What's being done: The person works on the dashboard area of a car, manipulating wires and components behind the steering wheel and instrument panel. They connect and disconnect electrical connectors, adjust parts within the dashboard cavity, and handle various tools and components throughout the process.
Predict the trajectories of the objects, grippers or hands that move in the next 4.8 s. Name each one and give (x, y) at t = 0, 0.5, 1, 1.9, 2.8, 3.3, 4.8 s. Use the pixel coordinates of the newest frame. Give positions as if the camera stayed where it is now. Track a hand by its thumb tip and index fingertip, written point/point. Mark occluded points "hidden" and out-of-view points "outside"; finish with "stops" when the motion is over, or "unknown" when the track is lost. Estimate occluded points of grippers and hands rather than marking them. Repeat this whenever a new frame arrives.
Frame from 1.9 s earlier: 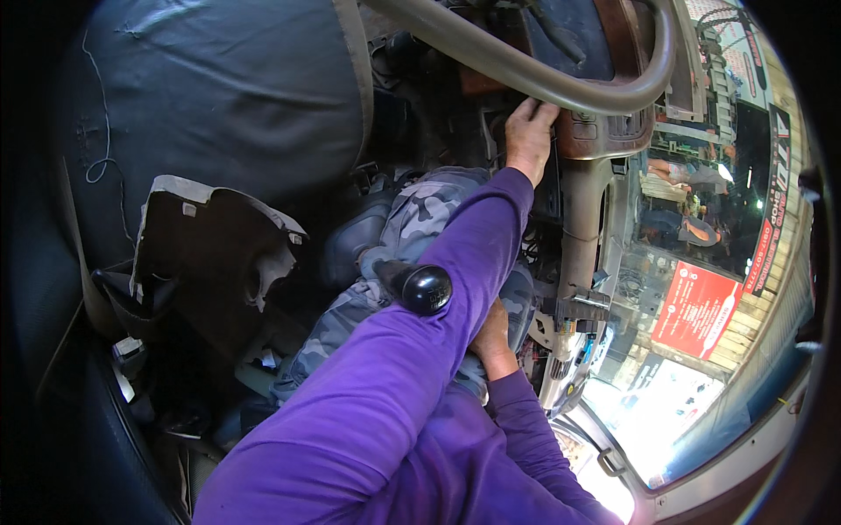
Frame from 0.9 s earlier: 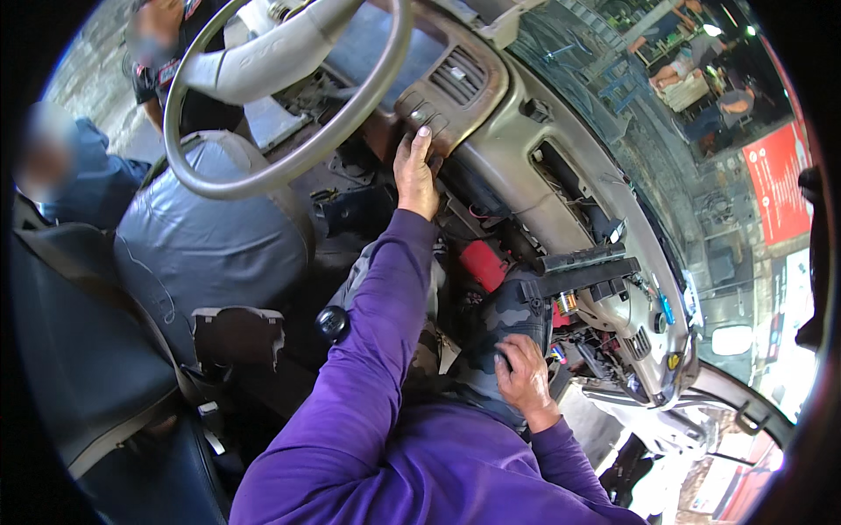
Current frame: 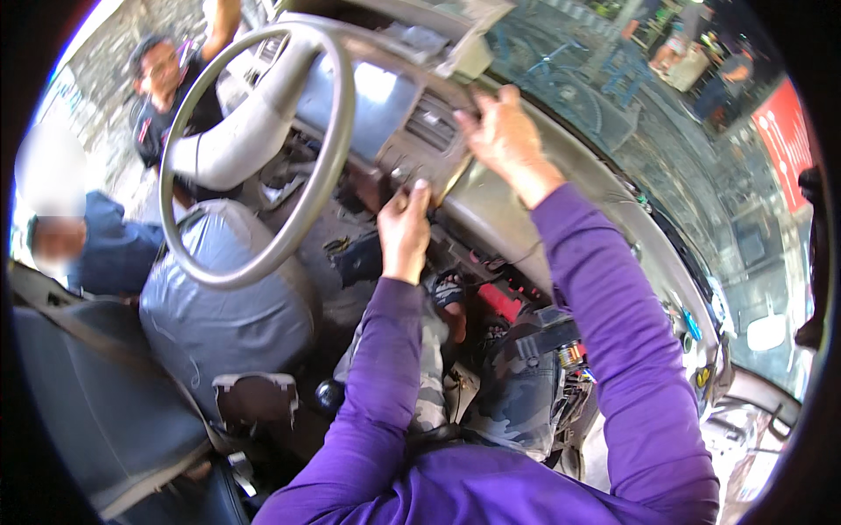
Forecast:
left hand: (423, 187)/(424, 189) (444, 166)/(448, 158) (426, 178)/(436, 171) (437, 170)/(437, 156) (451, 180)/(448, 169) (454, 179)/(456, 171) (436, 174)/(428, 166)
right hand: (460, 117)/(474, 90) (482, 106)/(486, 72) (484, 98)/(488, 71) (517, 86)/(529, 69) (437, 169)/(434, 149) (419, 160)/(415, 154) (404, 167)/(403, 155)

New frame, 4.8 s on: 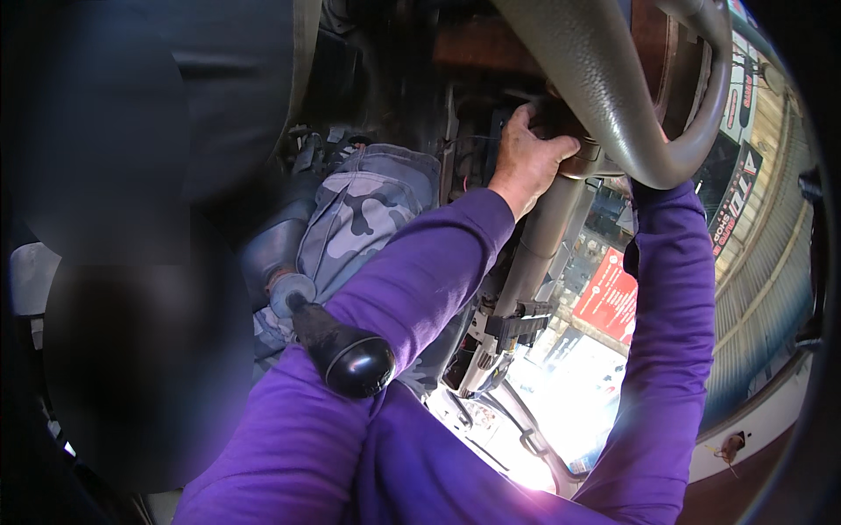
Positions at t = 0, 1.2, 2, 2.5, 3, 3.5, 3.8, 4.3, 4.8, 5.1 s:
thin blue wire: hidden hidden hidden hidden hidden (512, 83) (514, 100) (502, 91) (503, 132) (486, 177)
left hand: (571, 139)/(548, 103) (533, 102)/(535, 99) (515, 92)/(517, 84) (521, 122)/(517, 124) (520, 100)/(513, 94) (509, 91)/(502, 87) (493, 127)/(483, 127) (492, 87)/(498, 96) (489, 121)/(481, 121) (526, 115)/(522, 123)
right hand: (565, 100)/(563, 82) (617, 248)/(628, 221) (557, 340)/(566, 321) (505, 180)/(517, 157) (497, 130)/(518, 114) (502, 153)/(515, 129) (505, 122)/(503, 117) (453, 220)/(462, 211) (491, 180)/(476, 183) (469, 199)/(469, 176)

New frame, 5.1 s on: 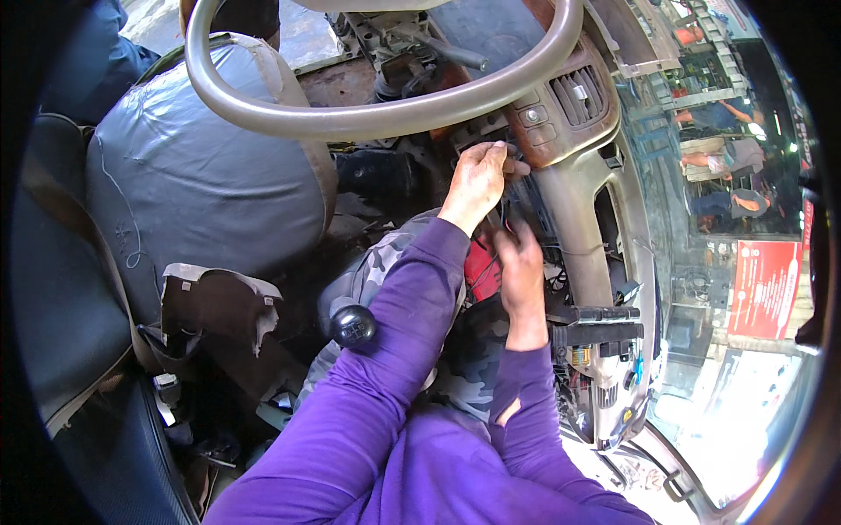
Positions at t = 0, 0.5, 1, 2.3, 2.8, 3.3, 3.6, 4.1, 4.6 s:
thin blue wire: (505, 207) (467, 229) (447, 201) (453, 194) (459, 211) (450, 195) (448, 189) (447, 182) (459, 176)
left hand: (500, 141)/(511, 150) (475, 96)/(478, 78) (468, 93)/(471, 90) (491, 91)/(491, 84) (501, 87)/(498, 78) (500, 84)/(495, 83) (496, 88)/(494, 88) (489, 93)/(491, 96) (469, 69)/(469, 74)
right hand: (498, 231)/(499, 214) (479, 150)/(495, 131) (459, 120)/(463, 108) (485, 128)/(487, 118) (509, 167)/(501, 170) (509, 150)/(501, 145) (509, 136)/(500, 134) (496, 131)/(491, 129) (482, 131)/(481, 135)

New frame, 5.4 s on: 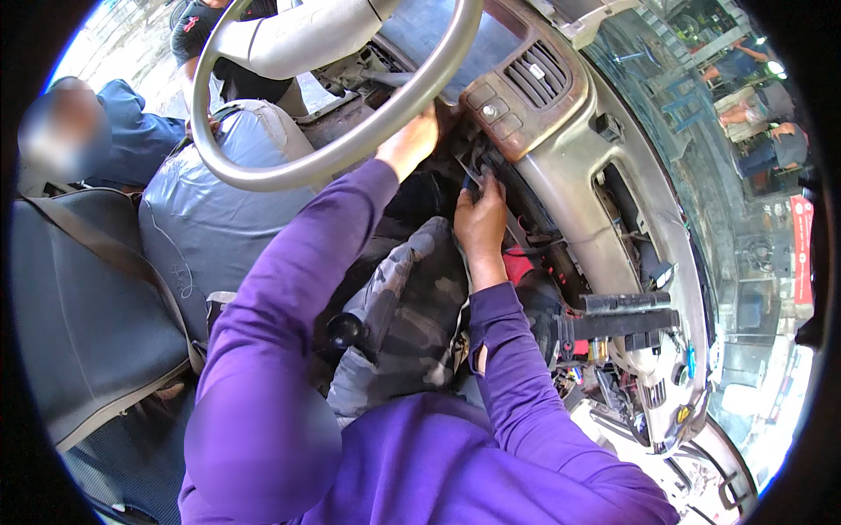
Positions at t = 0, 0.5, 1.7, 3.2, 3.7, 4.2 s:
thin blue wire: (468, 172) (486, 175) (483, 192) (497, 172) (471, 185) hidden
left hand: (426, 114)/(419, 105) (246, 236)/(253, 244) (406, 111)/(405, 107) (319, 147)/(320, 138) (331, 141)/(329, 142) (372, 174)/(372, 152)
right hand: (469, 186)/(482, 168) (456, 213)/(463, 207) (505, 221)/(499, 223) (509, 167)/(508, 156) (540, 153)/(527, 131) (452, 172)/(452, 141)

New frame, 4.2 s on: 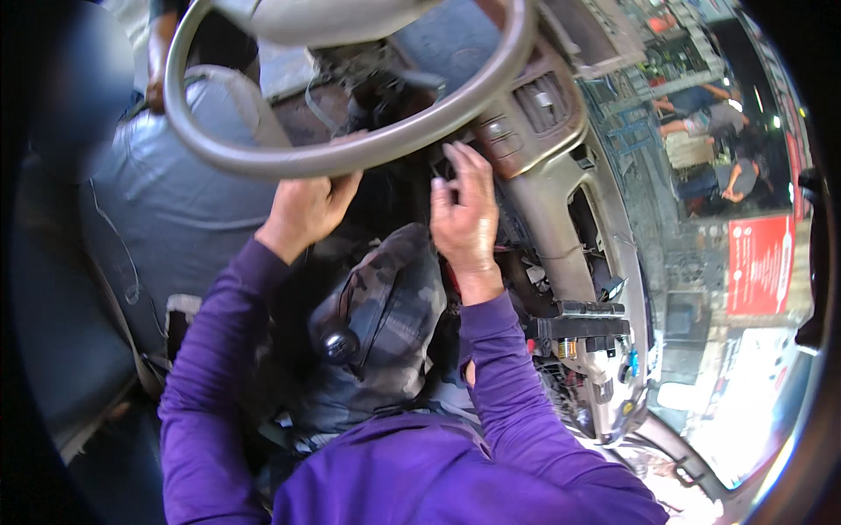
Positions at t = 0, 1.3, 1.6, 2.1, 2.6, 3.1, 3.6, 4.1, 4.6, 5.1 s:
thin blue wire: hidden (478, 61) (478, 69) (404, 124) (345, 82) (348, 67) (362, 64) (439, 78) (438, 64) (437, 52)
left hand: (356, 172)/(359, 148) (473, 102)/(471, 100) (474, 113)/(474, 109) (304, 183)/(299, 148) (264, 193)/(258, 160) (266, 195)/(255, 160) (274, 188)/(266, 157) (272, 193)/(263, 157) stops
right hand: (440, 180)/(446, 150) (497, 159)/(510, 143) (479, 71)/(477, 83) (431, 31)/(427, 40) (388, 23)/(385, 25) (376, 1)/(370, 4) (389, 37)/(388, 42) (406, 56)/(412, 68) (416, 46)/(422, 56) (415, 33)/(425, 47)

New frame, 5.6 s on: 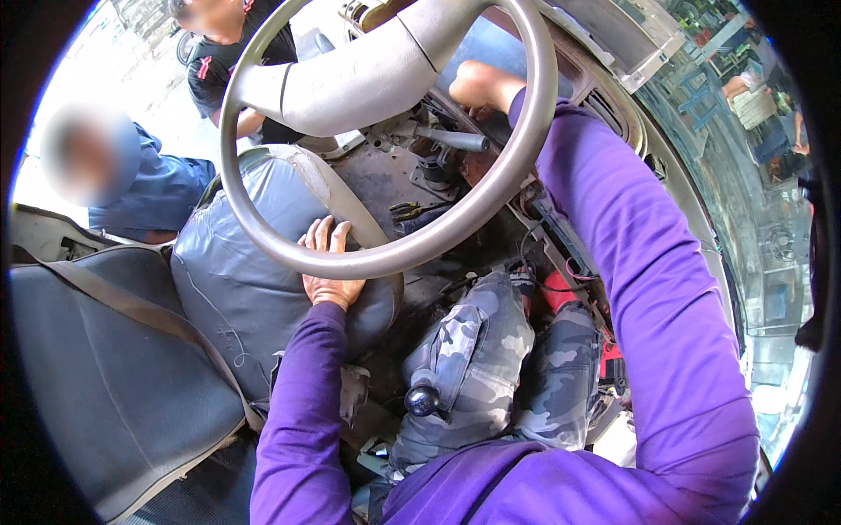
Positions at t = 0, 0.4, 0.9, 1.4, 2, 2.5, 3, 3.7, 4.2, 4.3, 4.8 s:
thin blue wire: hidden hidden hidden hidden hidden hidden (647, 238) (656, 239) (710, 266) (685, 239) hidden
left hand: (362, 252)/(345, 223) (362, 252)/(343, 223) (364, 239)/(344, 211) (503, 183)/(494, 127) (486, 157)/(482, 110) (590, 295)/(583, 265) (645, 220)/(639, 199) (648, 218)/(646, 213) (640, 231)/(648, 221) (646, 235)/(645, 223) (662, 236)/(656, 227)
right hand: (458, 93)/(457, 101) (488, 113)/(485, 112) (549, 103)/(555, 97) (561, 419)/(562, 407) (580, 431)/(588, 421) (651, 231)/(646, 224) (662, 225)/(658, 216) (703, 256)/(697, 237) (724, 278)/(722, 261) (704, 258)/(701, 240) (641, 165)/(643, 137)

